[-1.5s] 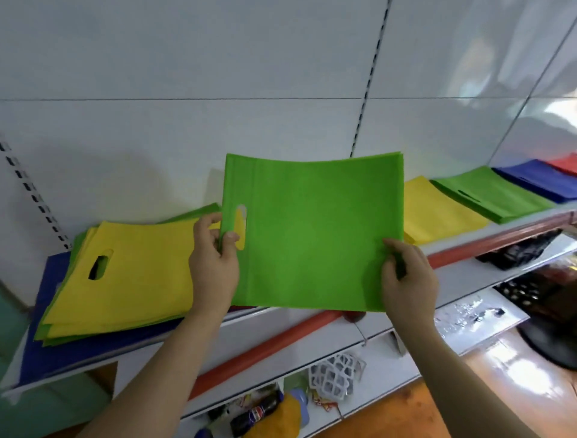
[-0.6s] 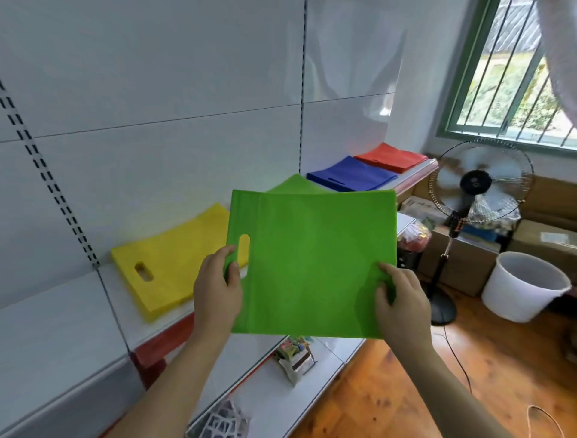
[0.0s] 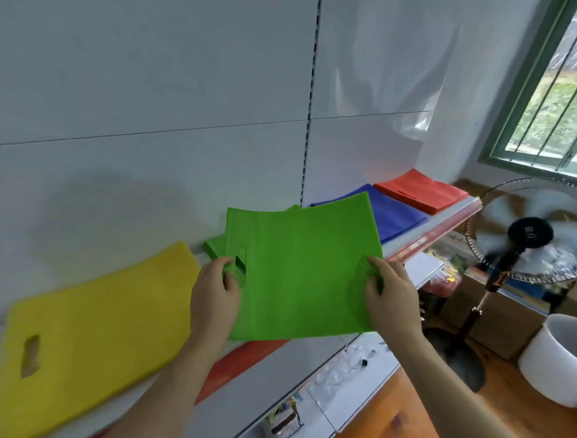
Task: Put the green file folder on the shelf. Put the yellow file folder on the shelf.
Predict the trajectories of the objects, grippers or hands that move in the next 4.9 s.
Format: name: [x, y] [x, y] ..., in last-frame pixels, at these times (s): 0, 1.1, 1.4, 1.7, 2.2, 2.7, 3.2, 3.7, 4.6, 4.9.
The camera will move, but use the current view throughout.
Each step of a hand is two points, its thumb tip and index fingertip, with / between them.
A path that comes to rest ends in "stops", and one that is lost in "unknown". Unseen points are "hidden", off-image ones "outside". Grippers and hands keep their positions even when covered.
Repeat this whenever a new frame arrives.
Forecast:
green bag-style file folder: [302, 273] [286, 254] [291, 252] stops
left hand: [228, 274]/[230, 259] [258, 271]/[229, 272] [258, 266]/[229, 265] [241, 278]/[211, 271] [106, 381]/[37, 381] unknown
right hand: [377, 283]/[372, 262] [318, 249]/[322, 240] [315, 246]/[321, 232] [297, 254]/[298, 236] [185, 334]/[189, 288] outside unknown

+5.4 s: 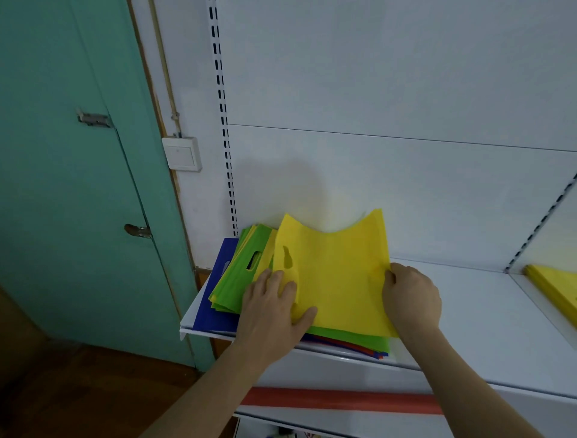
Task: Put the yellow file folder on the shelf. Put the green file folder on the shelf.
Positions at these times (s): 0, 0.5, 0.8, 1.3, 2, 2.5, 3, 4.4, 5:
yellow bag-style file folder: [334, 277] [364, 228] [368, 239] [419, 272] outside outside [528, 315] [533, 285] [533, 285]
left hand: [312, 307]/[292, 290] [287, 232]/[273, 213] [292, 243]/[301, 231] [337, 246]/[341, 231] outside outside outside/[556, 313] [462, 373]/[413, 338] [309, 322]/[279, 301]
right hand: [398, 277]/[391, 284] [447, 249]/[444, 259] [436, 272]/[438, 264] [547, 329]/[542, 318] outside outside outside [535, 375]/[514, 331] [355, 314]/[359, 287]

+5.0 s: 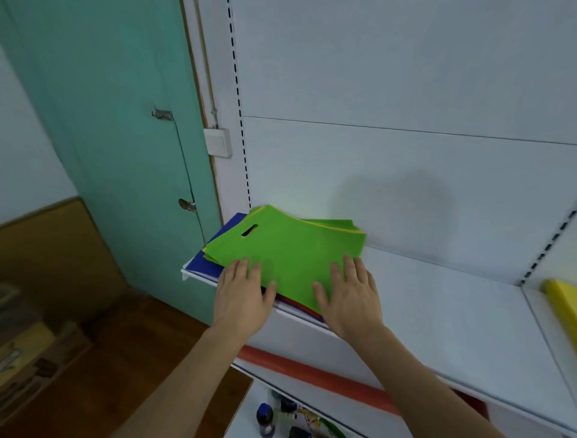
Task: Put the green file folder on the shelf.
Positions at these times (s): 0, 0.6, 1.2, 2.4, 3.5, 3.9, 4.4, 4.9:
green bag-style file folder: [290, 255] [308, 266] [328, 271] [362, 232] [526, 340] outside outside outside
left hand: [274, 282]/[258, 264] [269, 262]/[253, 243] [262, 267]/[269, 249] [280, 217]/[280, 206] [398, 280]/[401, 273] outside outside outside
right hand: [316, 284]/[335, 267] [311, 274]/[331, 265] [333, 284]/[360, 276] [398, 247]/[403, 244] outside unknown

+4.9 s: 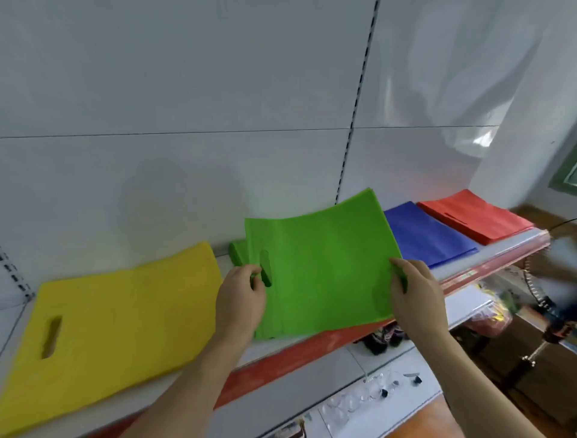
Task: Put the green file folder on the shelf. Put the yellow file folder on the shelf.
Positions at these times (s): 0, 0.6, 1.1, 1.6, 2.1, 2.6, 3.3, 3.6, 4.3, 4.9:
left hand: [256, 278]/[258, 269] [282, 287]/[251, 278] [280, 279]/[251, 270] [181, 340]/[136, 325] outside unknown
right hand: [398, 280]/[394, 264] [355, 271]/[359, 256] [346, 268]/[350, 251] [249, 318]/[252, 281] outside outside outside outside outside outside

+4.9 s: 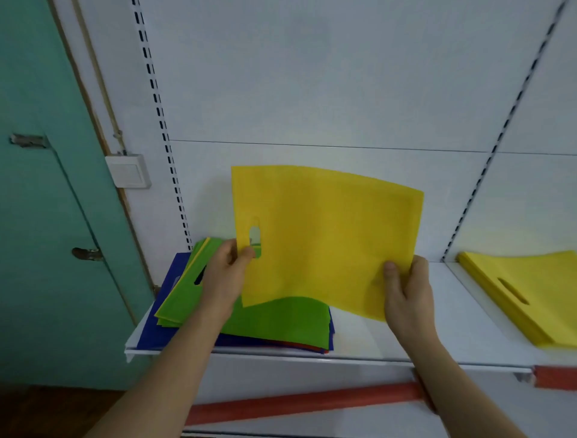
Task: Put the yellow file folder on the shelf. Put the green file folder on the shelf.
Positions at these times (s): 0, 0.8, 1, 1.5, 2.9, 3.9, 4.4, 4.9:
yellow bag-style file folder: [326, 239] [508, 319] outside outside [555, 296] [482, 274] stops
left hand: [250, 248]/[253, 245] [397, 287]/[397, 280] [482, 326]/[498, 312] [547, 329]/[546, 304] [509, 301]/[485, 299] [391, 373]/[350, 342] [259, 330]/[230, 312] [232, 301]/[208, 279]
right hand: [391, 265]/[395, 272] outside outside outside outside [452, 376]/[441, 331] [300, 323]/[307, 294] [270, 307]/[283, 282]

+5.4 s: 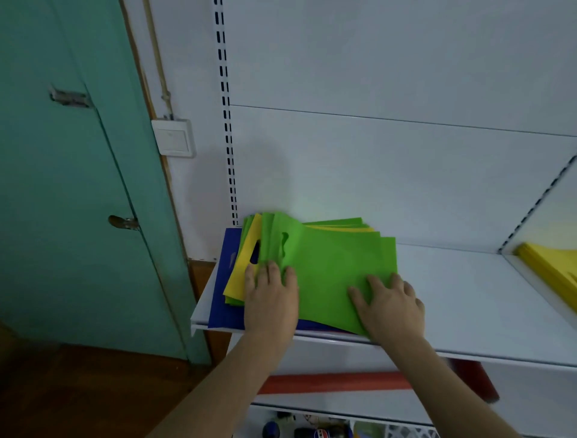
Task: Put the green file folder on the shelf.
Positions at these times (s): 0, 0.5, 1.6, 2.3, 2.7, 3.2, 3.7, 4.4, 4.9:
green bag-style file folder: [329, 274] [336, 272] [359, 223] [461, 273] outside outside outside outside outside
left hand: [293, 289]/[288, 266] [302, 276]/[289, 271] [281, 227]/[276, 207] [359, 252]/[359, 232] [521, 305]/[540, 285] outside outside outside outside
right hand: [352, 290]/[372, 285] [388, 285]/[387, 268] [422, 260]/[429, 250] [568, 341]/[567, 318] outside outside outside outside outside

